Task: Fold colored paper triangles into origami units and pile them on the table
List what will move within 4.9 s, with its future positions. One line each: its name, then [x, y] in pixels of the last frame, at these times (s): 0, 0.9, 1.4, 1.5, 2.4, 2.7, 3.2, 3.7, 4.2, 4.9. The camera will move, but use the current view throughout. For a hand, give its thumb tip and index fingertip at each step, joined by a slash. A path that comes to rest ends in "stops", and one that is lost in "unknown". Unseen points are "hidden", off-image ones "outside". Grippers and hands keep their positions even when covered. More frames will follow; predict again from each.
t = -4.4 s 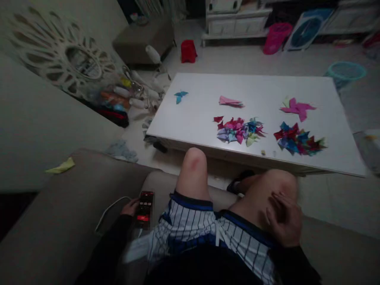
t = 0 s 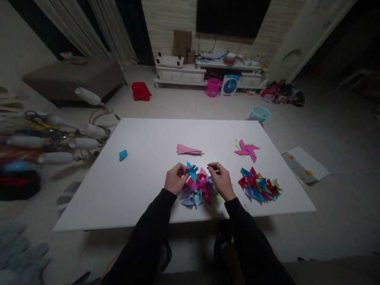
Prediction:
blue folded origami unit: [123, 155] [123, 155] [123, 155] [124, 155] [199, 170] [198, 166] [197, 166] [194, 170] [196, 169] [198, 169]
left hand: [187, 176]/[186, 175] [179, 172]/[182, 170] [132, 159]/[123, 154] [133, 158]/[127, 153] [195, 167]/[195, 169] [192, 163]/[192, 166] [193, 166]/[191, 165] [194, 170]/[190, 165] [198, 169]/[195, 165] [198, 170]/[197, 165]
right hand: [210, 169]/[207, 168] [203, 174]/[201, 174] [208, 171]/[206, 172] [208, 170]/[207, 171] [208, 173]/[203, 166] [203, 171]/[201, 163] [202, 168]/[202, 167] [199, 170]/[199, 172] stops

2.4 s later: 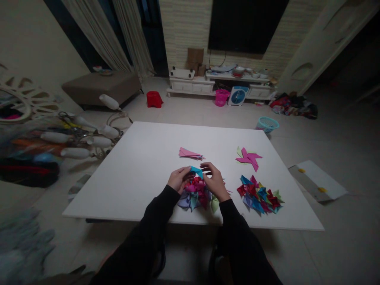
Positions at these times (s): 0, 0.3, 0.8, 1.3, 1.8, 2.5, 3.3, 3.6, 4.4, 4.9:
blue folded origami unit: [197, 171] [195, 166] [194, 167] [191, 171] [193, 169] [195, 169] [197, 172] [211, 170] [261, 187] [252, 187]
left hand: [192, 167]/[192, 169] [191, 164]/[191, 166] [191, 166]/[189, 165] [191, 169]/[188, 165] [195, 169]/[193, 166] [196, 170]/[195, 165] [196, 171]/[193, 166] [197, 171]/[194, 167] [197, 172]/[195, 168] [194, 178]/[193, 175]
right hand: [204, 174]/[200, 166] [200, 172]/[198, 164] [199, 168]/[199, 167] [196, 170]/[196, 172] [197, 172]/[196, 171] [198, 172]/[197, 172] [200, 173]/[199, 175] [214, 173]/[213, 175] [263, 187]/[265, 189] [226, 175]/[225, 173]

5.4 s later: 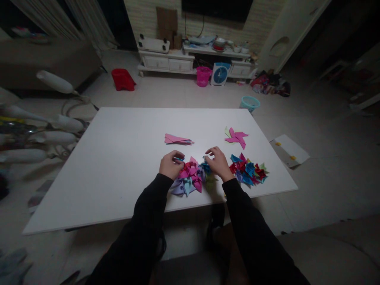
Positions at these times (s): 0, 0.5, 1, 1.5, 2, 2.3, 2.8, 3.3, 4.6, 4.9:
pink origami crane: [192, 166] [192, 166] [192, 166] [192, 166] [192, 166] [192, 166] [192, 166] [188, 167] [190, 156] [188, 157]
left hand: [184, 165]/[184, 159] [184, 166]/[187, 158] [187, 166]/[190, 154] [185, 158]/[188, 158] [181, 158]/[183, 159] [185, 158]/[185, 161] [184, 161]/[187, 162] [184, 162]/[186, 162] [188, 160]/[185, 157] [189, 160]/[185, 159]
right hand: [207, 157]/[206, 155] [208, 162]/[203, 160] [207, 163]/[201, 160] [205, 160]/[200, 158] [202, 160]/[200, 161] [198, 161]/[198, 164] [192, 170]/[193, 170] [193, 173]/[191, 173] [200, 158]/[201, 157] [197, 158]/[198, 157]

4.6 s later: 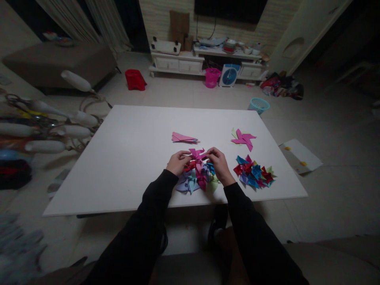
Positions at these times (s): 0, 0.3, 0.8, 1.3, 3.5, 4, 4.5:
pale teal origami crane: hidden hidden hidden hidden [165, 162] [152, 158] [145, 156]
left hand: [194, 157]/[191, 155] [195, 158]/[191, 157] [198, 156]/[193, 155] [199, 157]/[195, 156] [140, 162]/[141, 153] [152, 165]/[155, 160] [150, 162]/[151, 157]
right hand: [207, 156]/[207, 156] [204, 156]/[205, 156] [201, 155]/[202, 156] [205, 153]/[206, 152] [128, 155]/[130, 148] unknown

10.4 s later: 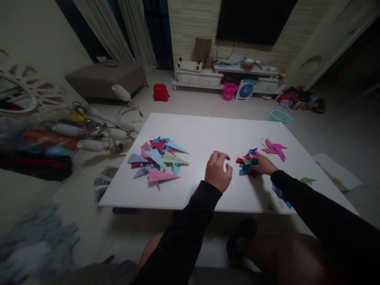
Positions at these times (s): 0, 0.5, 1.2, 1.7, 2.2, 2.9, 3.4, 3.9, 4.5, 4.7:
bunch of shiny origami units: [249, 162] [182, 142] [178, 145] stops
handful of pink, yellow and blue origami units: hidden [232, 156] [232, 156] [234, 156] [201, 160] [190, 155] stops
red folded origami unit: hidden hidden [249, 174] [249, 174] [249, 174] [249, 174] [249, 174] [249, 174] [246, 180] [235, 174]
green folded origami unit: [308, 180] [308, 180] [308, 180] [308, 180] [308, 180] [308, 180] [308, 180] [293, 180] [276, 179] [270, 180]
cluster of purple and blue origami units: [281, 195] [281, 195] [281, 195] [281, 195] [281, 195] [281, 195] [281, 195] [281, 195] [268, 189] [266, 190]
left hand: [226, 166]/[230, 161] [213, 159]/[216, 153] [214, 161]/[219, 157] [229, 167]/[235, 164] [225, 167]/[230, 163] [239, 177]/[245, 176] [236, 183]/[239, 182] [247, 184]/[251, 176] [245, 181]/[249, 180] [232, 177]/[236, 172]
right hand: [250, 166]/[250, 162] [179, 149]/[178, 142] unknown

